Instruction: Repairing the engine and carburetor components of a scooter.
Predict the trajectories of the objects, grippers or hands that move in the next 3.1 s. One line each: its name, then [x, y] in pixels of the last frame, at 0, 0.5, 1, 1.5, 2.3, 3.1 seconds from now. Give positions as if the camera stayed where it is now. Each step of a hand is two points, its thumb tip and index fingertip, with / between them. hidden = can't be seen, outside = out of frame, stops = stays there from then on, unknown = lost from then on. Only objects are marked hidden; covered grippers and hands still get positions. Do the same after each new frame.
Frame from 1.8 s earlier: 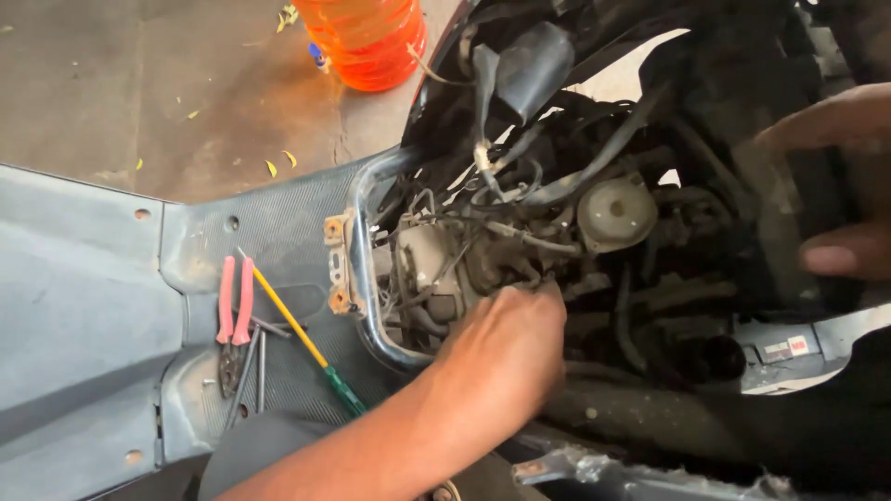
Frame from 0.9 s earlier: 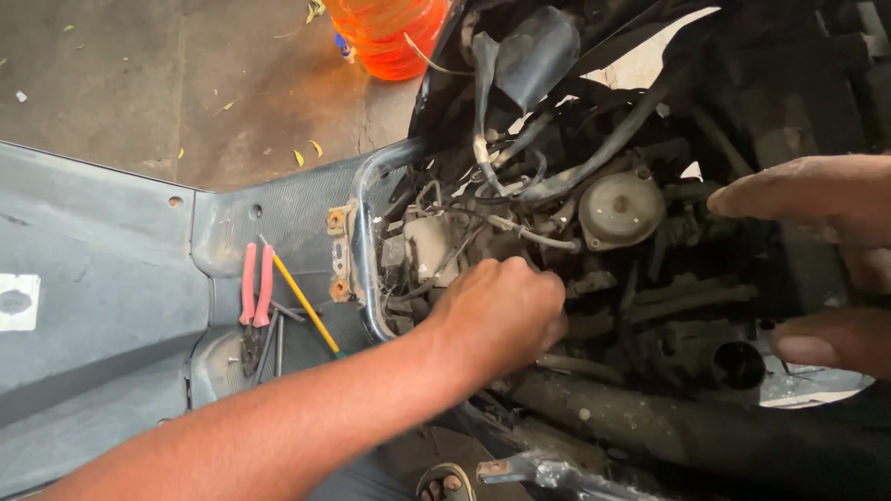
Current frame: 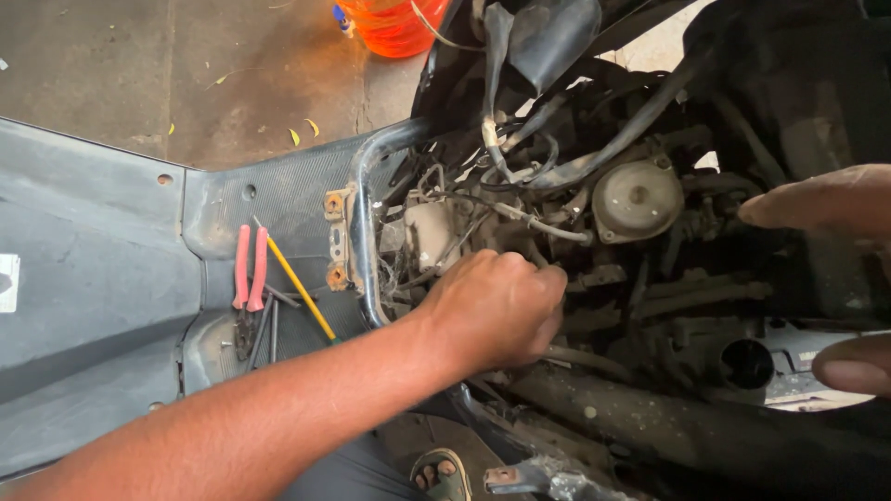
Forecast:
left hand: [547, 306]/[527, 308] [549, 299]/[527, 306] [557, 306]/[535, 306] [554, 310]/[541, 308] [555, 322]/[547, 318] [553, 322]/[545, 318]
right hand: [788, 358]/[749, 219] [763, 330]/[733, 211] [697, 330]/[682, 256] [776, 373]/[741, 232] [816, 413]/[765, 263] [796, 379]/[728, 245]

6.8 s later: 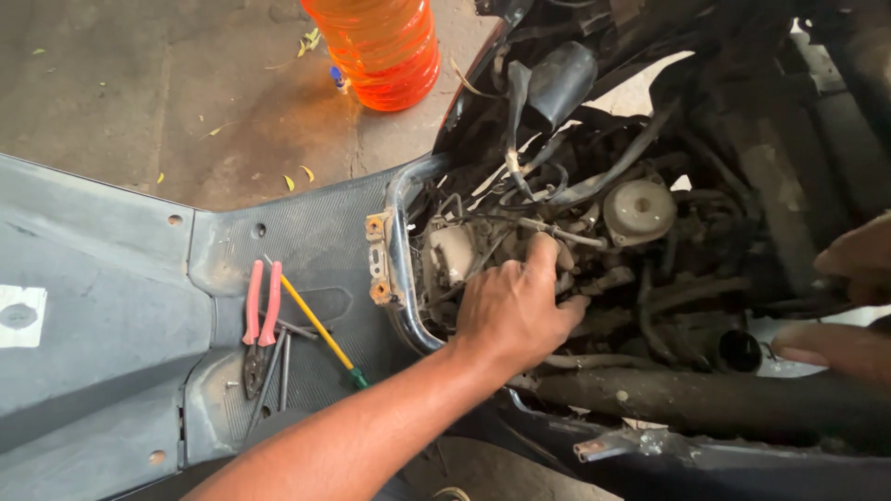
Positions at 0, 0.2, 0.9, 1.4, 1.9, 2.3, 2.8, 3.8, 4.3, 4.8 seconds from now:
left hand: [578, 300]/[546, 256] [578, 293]/[547, 246] [530, 284]/[520, 236] [526, 282]/[520, 244] [530, 275]/[522, 244] [528, 275]/[517, 242] [526, 277]/[518, 244] [530, 276]/[526, 244] [504, 234]/[498, 239] [579, 247]/[538, 280]

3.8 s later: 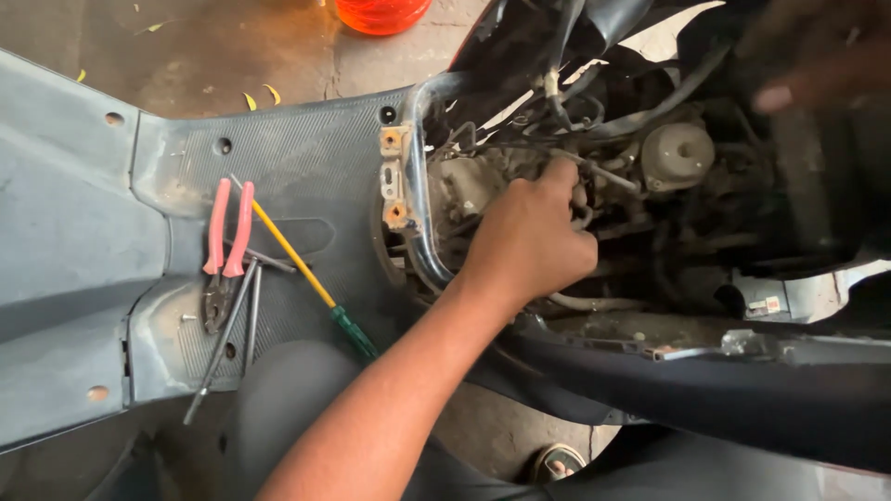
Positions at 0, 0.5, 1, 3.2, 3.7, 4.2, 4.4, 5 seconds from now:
dusty grey rubber hose: [592, 303] [592, 303] [592, 303] [645, 307] [613, 340] hidden hidden hidden
left hand: [570, 228]/[571, 193] [562, 178]/[548, 183] [631, 206]/[574, 234] [590, 168]/[565, 203] [599, 316]/[577, 316] [783, 215]/[705, 227] [706, 271]/[648, 276] [670, 271]/[614, 285]
right hand: [754, 133]/[749, 82] [796, 92]/[790, 68] outside unknown

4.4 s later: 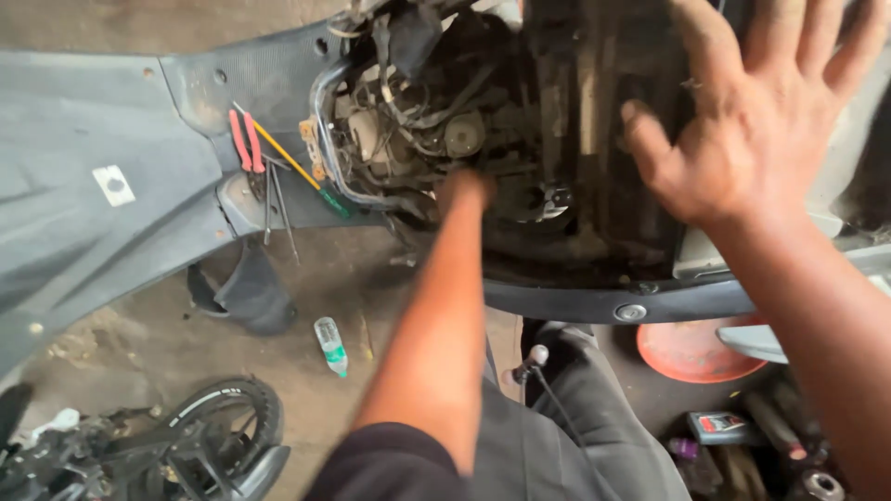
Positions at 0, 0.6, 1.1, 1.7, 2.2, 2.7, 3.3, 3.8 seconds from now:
dusty grey rubber hose: hidden hidden hidden [440, 199] [432, 201] [427, 199] [417, 201] [425, 198]
left hand: [495, 184]/[480, 181] [483, 182]/[463, 186] [488, 194]/[477, 189] [486, 194]/[483, 195] [477, 203]/[480, 201] [480, 186]/[485, 192] stops
right hand: [658, 135]/[698, 40] [665, 123]/[709, 27] [637, 103]/[672, 14] [519, 170]/[515, 175] [505, 164]/[506, 154] [519, 193]/[518, 192] [487, 157]/[499, 159] [480, 154]/[500, 154]

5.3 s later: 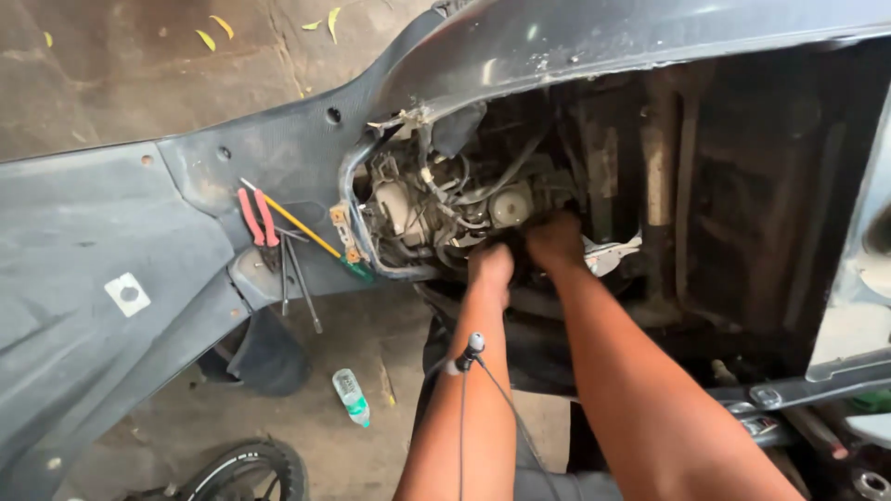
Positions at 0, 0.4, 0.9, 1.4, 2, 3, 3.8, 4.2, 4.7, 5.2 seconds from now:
long yellow screwdriver with green handle: [306, 231] [306, 231] [306, 231] [306, 231] [306, 231] [306, 231] [306, 231] [296, 248] [319, 260] [502, 343]
dusty grey rubber hose: [444, 250] [438, 254] [436, 254] [435, 255] [438, 255] [444, 256] [442, 261] [416, 278] stops
left hand: [505, 245]/[506, 231] [512, 238]/[520, 237] [517, 230]/[527, 232] [511, 235]/[519, 237] [513, 226]/[527, 229] [522, 229]/[534, 236] [518, 245]/[530, 250] [330, 286]/[329, 280] [342, 281]/[333, 287] [393, 492]/[403, 488]
right hand: [531, 230]/[543, 225] [520, 226]/[525, 219] [535, 232]/[530, 220] [540, 226]/[538, 208] [534, 232]/[532, 216] [524, 223]/[538, 209] [525, 232]/[537, 233] [505, 246]/[522, 241] [482, 314]/[497, 279] [424, 499]/[426, 407]

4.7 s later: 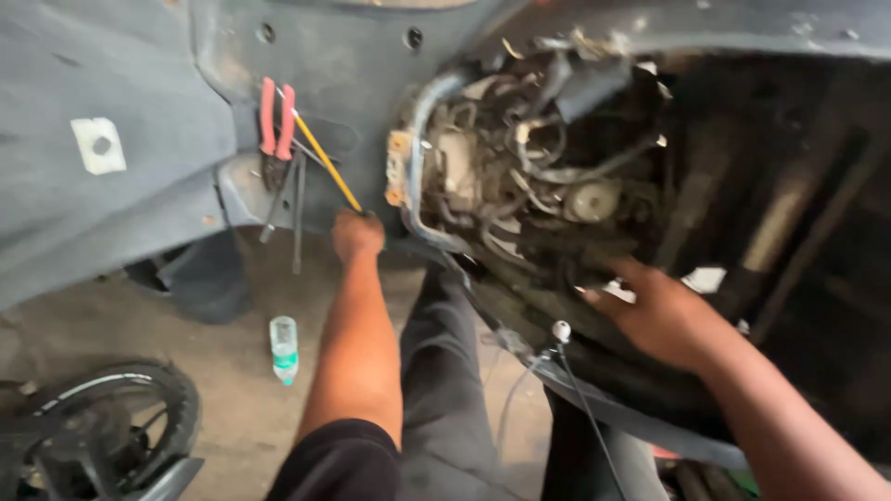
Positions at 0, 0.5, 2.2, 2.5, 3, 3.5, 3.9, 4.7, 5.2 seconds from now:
long yellow screwdriver with green handle: [338, 178] [631, 296] [664, 396] [803, 241] [686, 366] [647, 293] [651, 299] [644, 306] [641, 303]
left hand: [367, 208]/[353, 212] [497, 464]/[495, 461] outside/[674, 483] [784, 478]/[793, 470] [605, 239]/[588, 244] [573, 215]/[583, 218] [584, 213]/[591, 216] [575, 211]/[578, 213] [577, 209]/[580, 213]
right hand: [584, 289]/[597, 257] [612, 488]/[616, 368] outside/[747, 491] outside [735, 495]/[748, 432] [669, 381]/[662, 331] [670, 384]/[667, 333] [684, 419]/[688, 344] [678, 417]/[682, 342]

